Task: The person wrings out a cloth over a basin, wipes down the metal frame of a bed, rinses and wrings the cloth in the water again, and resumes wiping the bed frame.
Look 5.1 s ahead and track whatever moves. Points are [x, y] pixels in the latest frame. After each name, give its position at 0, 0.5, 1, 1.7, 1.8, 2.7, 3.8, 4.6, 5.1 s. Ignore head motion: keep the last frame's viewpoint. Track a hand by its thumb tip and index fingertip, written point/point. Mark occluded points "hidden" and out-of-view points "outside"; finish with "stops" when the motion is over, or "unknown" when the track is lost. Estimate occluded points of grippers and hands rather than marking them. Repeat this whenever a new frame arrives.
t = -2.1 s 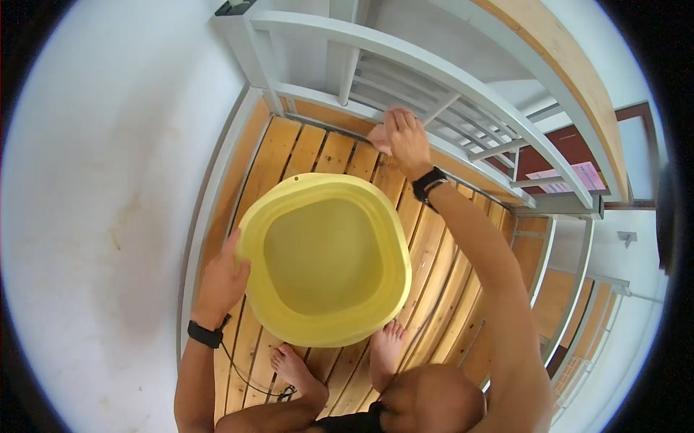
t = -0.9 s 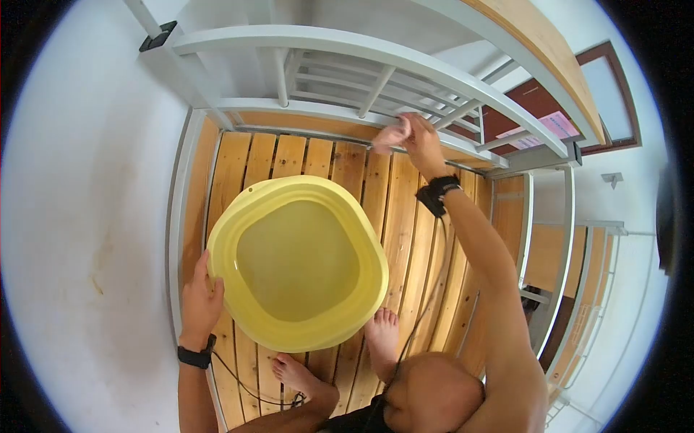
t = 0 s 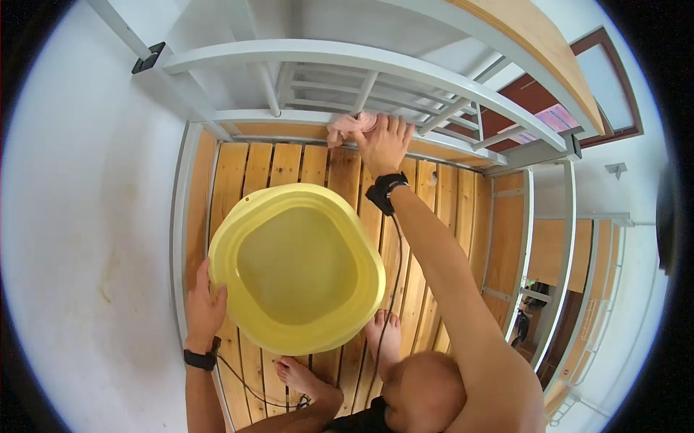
pink cloth: [350, 128] [343, 113] [353, 94] [353, 127] [354, 129] [349, 125] [421, 140] [450, 144] [418, 139]
right hand: [354, 128]/[384, 114] [342, 105]/[356, 99] [349, 95]/[360, 87] [361, 131]/[361, 118] [364, 130]/[362, 118] [354, 135]/[356, 119] [421, 147]/[426, 116] [460, 148]/[459, 134] [423, 143]/[425, 126]

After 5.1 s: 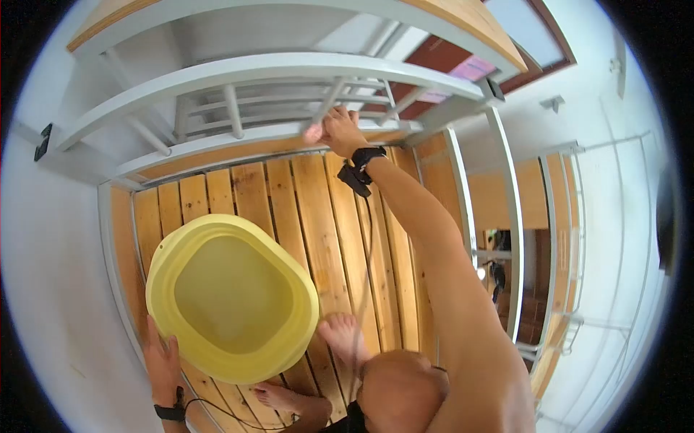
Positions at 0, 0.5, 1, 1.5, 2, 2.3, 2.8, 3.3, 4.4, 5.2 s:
pink cloth: [316, 132] [395, 143] [373, 132] [408, 137] [415, 139] [400, 169] [229, 274] [139, 285] [207, 154] [313, 207]
left hand: [170, 338]/[148, 312] [167, 338]/[146, 313] [169, 333]/[147, 310] [166, 328]/[145, 306] [166, 335]/[144, 310] [166, 336]/[142, 306] [215, 294]/[207, 264] [103, 320]/[96, 303] [157, 325]/[166, 307] [252, 329]/[242, 312]
right hand: [322, 134]/[320, 116] [403, 161]/[401, 145] [379, 131]/[381, 114] [405, 147]/[408, 117] [415, 140]/[412, 123] [413, 169]/[412, 148] [245, 257]/[230, 228] [174, 236]/[172, 216] [245, 163]/[227, 108] [284, 196]/[325, 141]

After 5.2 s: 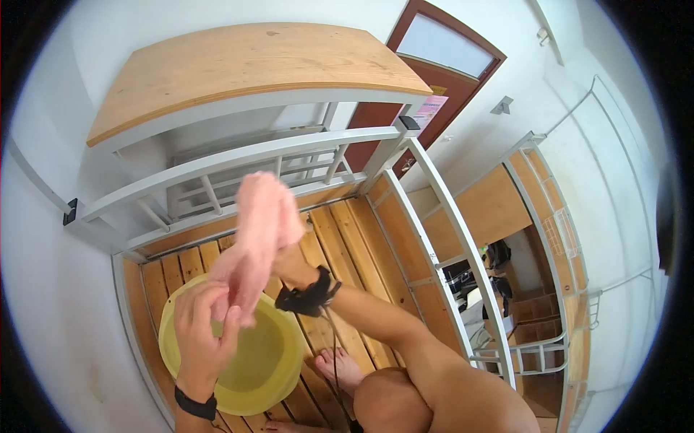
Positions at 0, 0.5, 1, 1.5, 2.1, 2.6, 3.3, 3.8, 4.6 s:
pink cloth: [256, 238] [388, 145] [338, 153] [110, 224] [137, 209] [100, 228] [134, 222] [163, 238] [165, 240]
left hand: [229, 308]/[222, 294] [225, 314]/[223, 299] [214, 289]/[217, 276] [170, 339]/[165, 324] [184, 332]/[180, 311] [178, 335]/[173, 314] [182, 331]/[180, 312] [182, 332]/[179, 310] [248, 299]/[230, 287]
right hand: [244, 238]/[260, 203] [399, 138]/[391, 120] [345, 144]/[341, 130] [106, 211]/[102, 202] [148, 207]/[122, 203] [108, 230]/[98, 221] [143, 214]/[139, 201] [162, 230]/[162, 219] [170, 230]/[163, 223]

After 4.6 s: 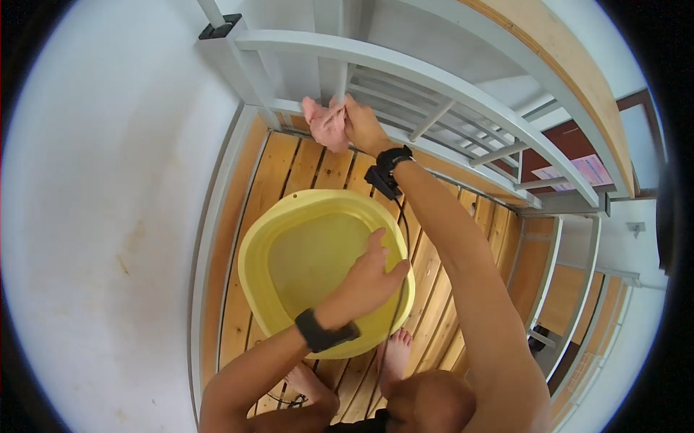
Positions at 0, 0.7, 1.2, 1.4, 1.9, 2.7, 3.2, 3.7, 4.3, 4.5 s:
pink cloth: [327, 123] [470, 159] [413, 124] [409, 150] [405, 118] [442, 169] [340, 113] [323, 80] [441, 160] [457, 150]
left hand: [405, 265]/[386, 232] [454, 327]/[449, 331] [442, 280]/[447, 284] [440, 273]/[444, 274] [453, 298]/[459, 294] [441, 339]/[444, 338] [390, 275]/[397, 276] [400, 280]/[405, 277] [434, 331]/[435, 333] [429, 318]/[430, 317]
right hand: [342, 117]/[337, 104] [465, 152]/[469, 140] [427, 118]/[428, 104] [412, 129]/[412, 126] [428, 108]/[427, 89] [468, 167]/[461, 161] [339, 119]/[342, 96] [337, 82]/[332, 79] [452, 161]/[457, 144] [449, 153]/[466, 132]

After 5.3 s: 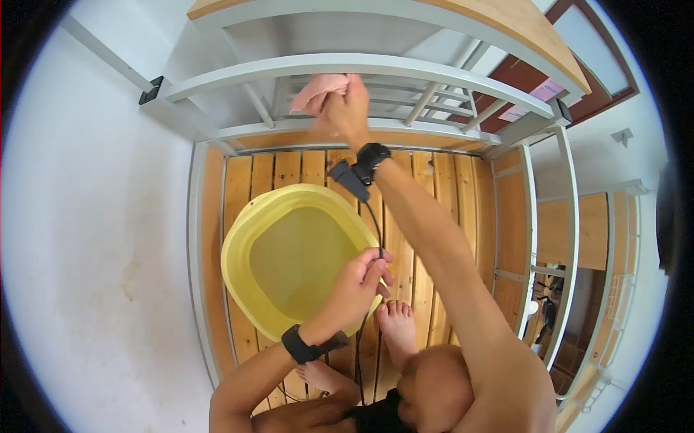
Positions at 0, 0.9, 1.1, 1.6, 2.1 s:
pink cloth: [322, 94] [405, 134] [405, 132] [409, 100] [396, 125]
left hand: [385, 262]/[391, 262] [401, 257]/[406, 259] [393, 243]/[399, 246] [404, 252]/[409, 254] [406, 252]/[411, 256]
right hand: [341, 86]/[338, 70] [408, 132]/[413, 118] [403, 126]/[406, 113] [423, 93]/[424, 84] [411, 127]/[412, 118]

